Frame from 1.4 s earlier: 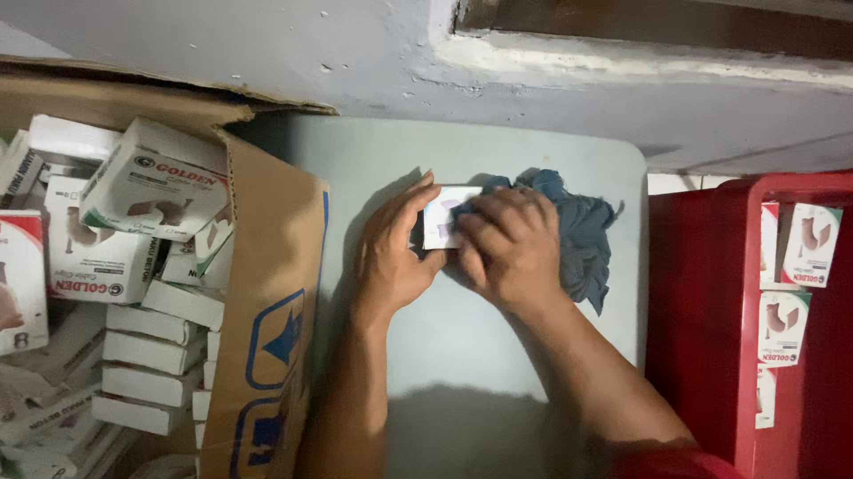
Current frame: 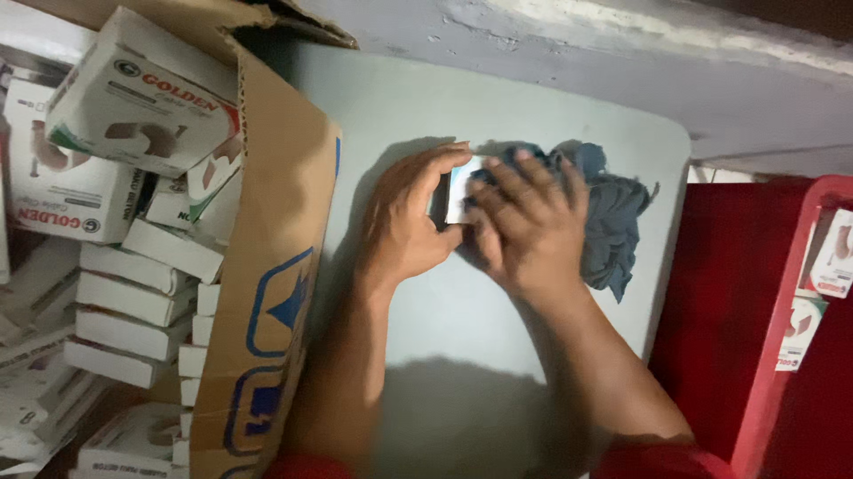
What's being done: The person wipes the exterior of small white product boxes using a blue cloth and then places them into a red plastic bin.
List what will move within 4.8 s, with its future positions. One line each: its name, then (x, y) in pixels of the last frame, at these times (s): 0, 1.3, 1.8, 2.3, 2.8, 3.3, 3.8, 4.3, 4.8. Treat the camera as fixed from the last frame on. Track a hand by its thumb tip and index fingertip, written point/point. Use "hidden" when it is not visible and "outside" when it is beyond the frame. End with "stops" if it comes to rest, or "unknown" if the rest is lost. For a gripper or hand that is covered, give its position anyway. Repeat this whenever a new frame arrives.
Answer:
blue cloth: (593, 216) (597, 207) (602, 204) (595, 209) (576, 198) (578, 191) (593, 193) stops
small white box with purple clip picture: (482, 190) (471, 178) (474, 177) (470, 176) (463, 179) (455, 178) (459, 185) (478, 186) (481, 184)
left hand: (465, 221)/(469, 152) (462, 209)/(458, 147) (464, 210)/(460, 148) (460, 207)/(458, 146) (460, 213)/(464, 148) (470, 217)/(465, 138) (476, 225)/(475, 173) (465, 191)/(453, 148) (474, 195)/(462, 175)
right hand: (476, 216)/(472, 184) (498, 196)/(490, 170) (494, 195)/(493, 166) (481, 205)/(479, 161) (468, 207)/(472, 178) (466, 206)/(461, 170) (489, 192)/(494, 151) (524, 192)/(547, 157) (497, 204)/(517, 155)

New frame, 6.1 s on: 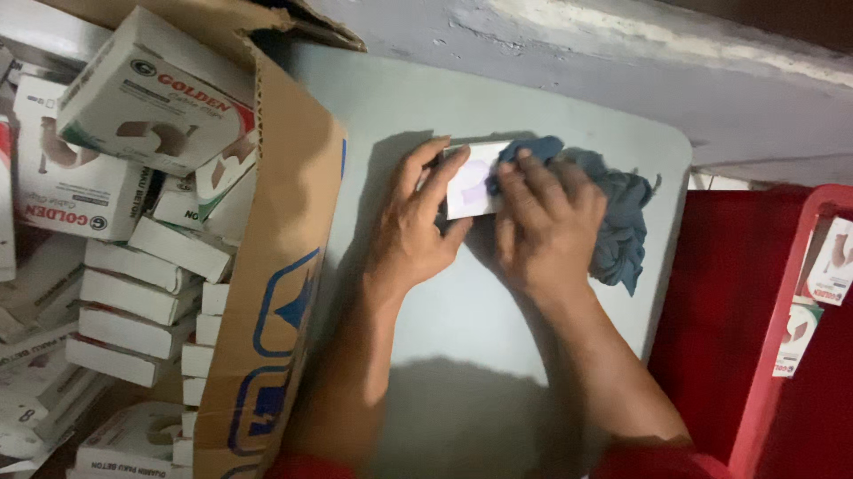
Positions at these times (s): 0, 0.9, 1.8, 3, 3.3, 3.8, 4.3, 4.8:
blue cloth: (602, 206) (608, 210) (578, 206) (547, 195) (543, 196) (549, 204) (564, 207) (573, 205)
small white box with purple clip picture: (482, 178) (484, 179) (467, 192) (478, 194) (474, 192) (474, 189) (496, 201) (486, 196)
left hand: (465, 219)/(464, 149) (461, 224)/(467, 159) (459, 203)/(467, 170) (466, 213)/(483, 195) (457, 206)/(473, 182) (482, 232)/(480, 192) (472, 211)/(486, 199) (466, 208)/(465, 192)
right hand: (504, 204)/(501, 163) (496, 207)/(498, 167) (475, 231)/(474, 192) (505, 250)/(504, 198) (481, 248)/(494, 197) (472, 255)/(479, 212) (512, 236)/(515, 205) (512, 233)/(518, 202)

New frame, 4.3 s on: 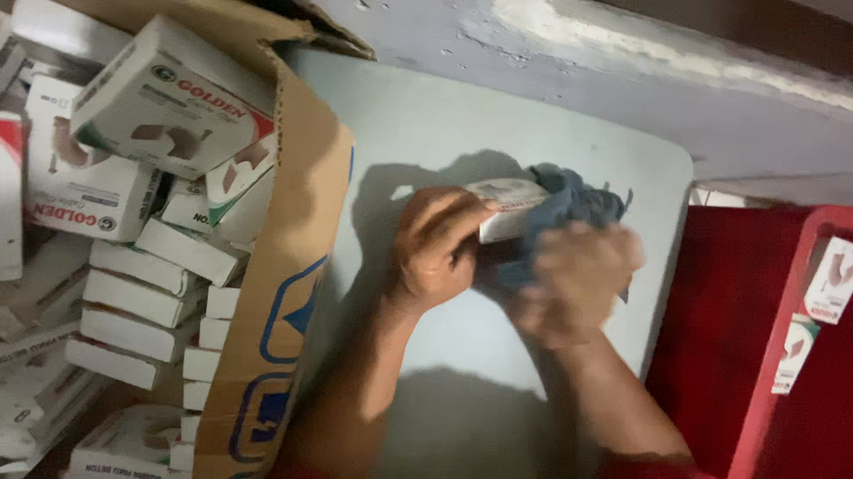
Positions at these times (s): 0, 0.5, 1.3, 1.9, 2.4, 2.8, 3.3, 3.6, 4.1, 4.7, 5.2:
blue cloth: (570, 216) (579, 214) (578, 210) (578, 215) (586, 212) (591, 213) (593, 229) stops
small white box with purple clip picture: (504, 209) (493, 204) (492, 203) (487, 201) (493, 205) (484, 196) (486, 200) (492, 189) (515, 194) (582, 229) outside
left hand: (480, 218)/(495, 207) (473, 214)/(473, 199) (478, 213)/(485, 206) (481, 212)/(490, 218) (476, 221)/(487, 203) (453, 204)/(457, 182) (461, 207)/(458, 184) (468, 216)/(445, 162) (489, 239)/(453, 160) (538, 282)/(506, 207) outside
right hand: (519, 243)/(522, 213) (520, 240)/(526, 210) (516, 214)/(520, 180) (509, 220)/(512, 190) (533, 255)/(548, 219) (558, 196)/(545, 178) (492, 240)/(544, 185) (477, 226)/(523, 165) (479, 235)/(549, 173) (552, 277)/(628, 215) outside

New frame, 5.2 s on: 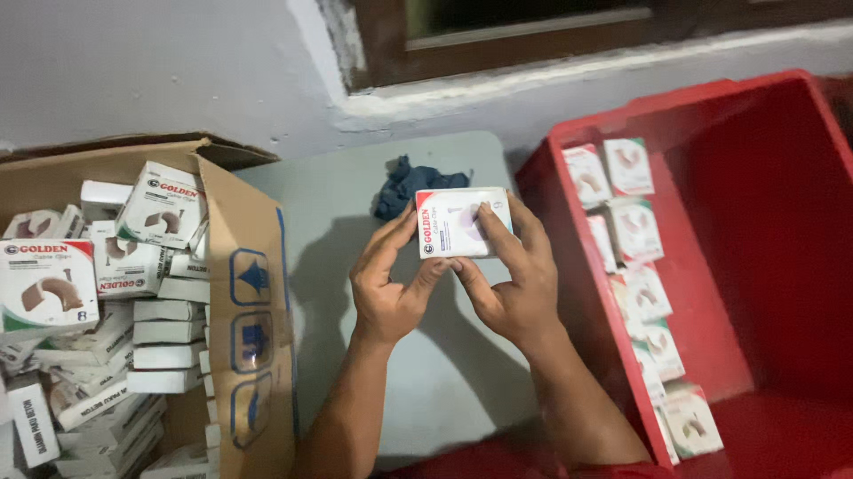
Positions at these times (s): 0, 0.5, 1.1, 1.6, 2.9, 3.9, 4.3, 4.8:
small white box with purple clip picture: (462, 222) (616, 315) (755, 389) (814, 387) (733, 349) (708, 355) (712, 360) (744, 372)
left hand: (443, 261)/(414, 216) (577, 353)/(554, 293) (715, 416)/(706, 355) (774, 399)/(777, 354) (700, 341)/(699, 325) (694, 340)/(685, 331) (707, 344)/(712, 343) (733, 365)/(744, 360)
right hand: (455, 258)/(482, 205) (588, 347)/(644, 299) (715, 425)/(773, 388) (805, 436)/(848, 399) (743, 386)/(756, 360) (704, 383)/(697, 380) (719, 375)/(714, 363) (751, 368)/(753, 360)

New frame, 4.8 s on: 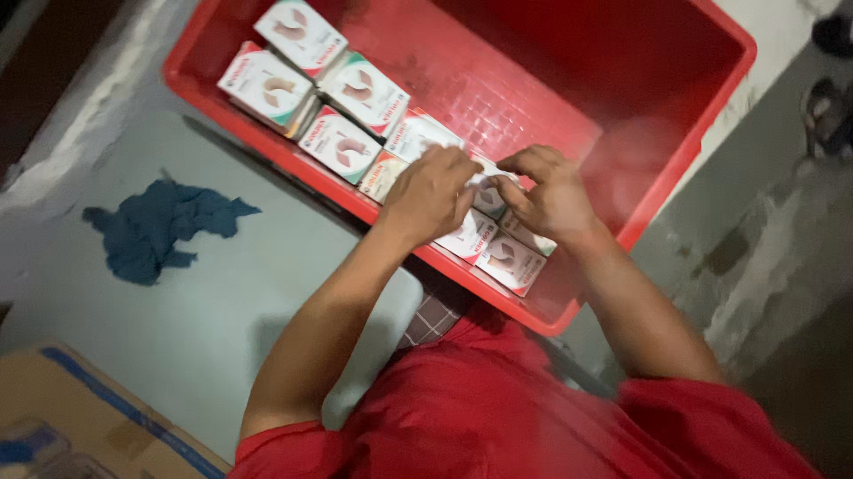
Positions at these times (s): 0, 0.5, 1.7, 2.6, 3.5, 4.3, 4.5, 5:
small white box with gray clip picture: outside outside outside outside outside (134, 474) (194, 402) (223, 342)
left hand: (473, 189)/(477, 178) (280, 320)/(258, 295) outside outside outside outside (208, 454)/(96, 444) (235, 366)/(167, 355)
right hand: (495, 176)/(494, 166) (301, 299)/(269, 264) outside outside outside outside (181, 456)/(124, 422) (213, 376)/(175, 342)

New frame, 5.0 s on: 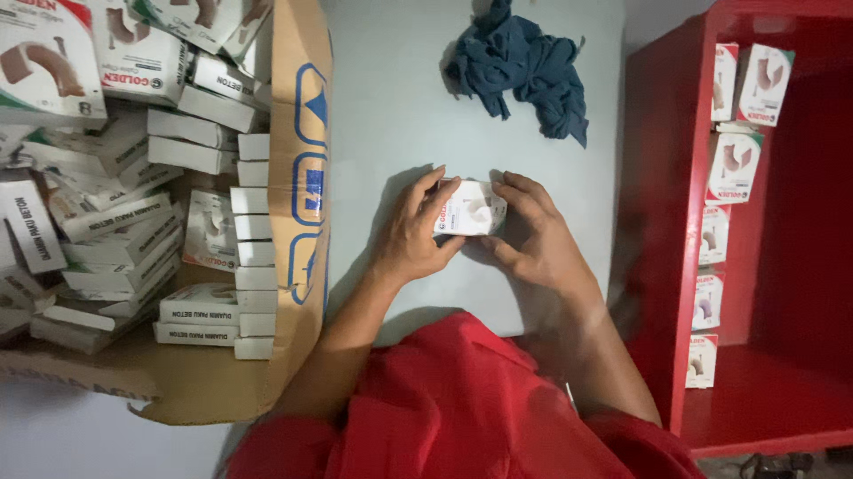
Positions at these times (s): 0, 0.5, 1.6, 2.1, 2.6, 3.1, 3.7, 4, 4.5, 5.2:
blue cloth: (517, 73) (517, 73) (514, 58) (516, 83) (531, 134) (529, 227) (514, 222) (498, 169) (502, 147) (488, 107)
small white box with gray clip picture: (469, 209) (467, 205) (477, 119) (475, 121) (469, 155) (460, 230) (454, 218) (451, 171) (453, 147) (444, 98)
left hand: (462, 238)/(458, 181) (465, 234)/(459, 179) (489, 165)/(481, 72) (491, 161)/(483, 75) (483, 190)/(469, 119) (457, 261)/(449, 196) (450, 242)/(444, 184) (450, 197)/(451, 135) (457, 179)/(455, 113) (452, 127)/(451, 59)
right hand: (486, 241)/(493, 185) (486, 232)/(494, 184) (478, 93)/(499, 35) (484, 86)/(499, 82) (514, 131)/(532, 133) (507, 257)/(537, 251) (475, 237)/(485, 221) (475, 179)/(481, 159) (490, 149)/(493, 133) (476, 92)/(474, 80)

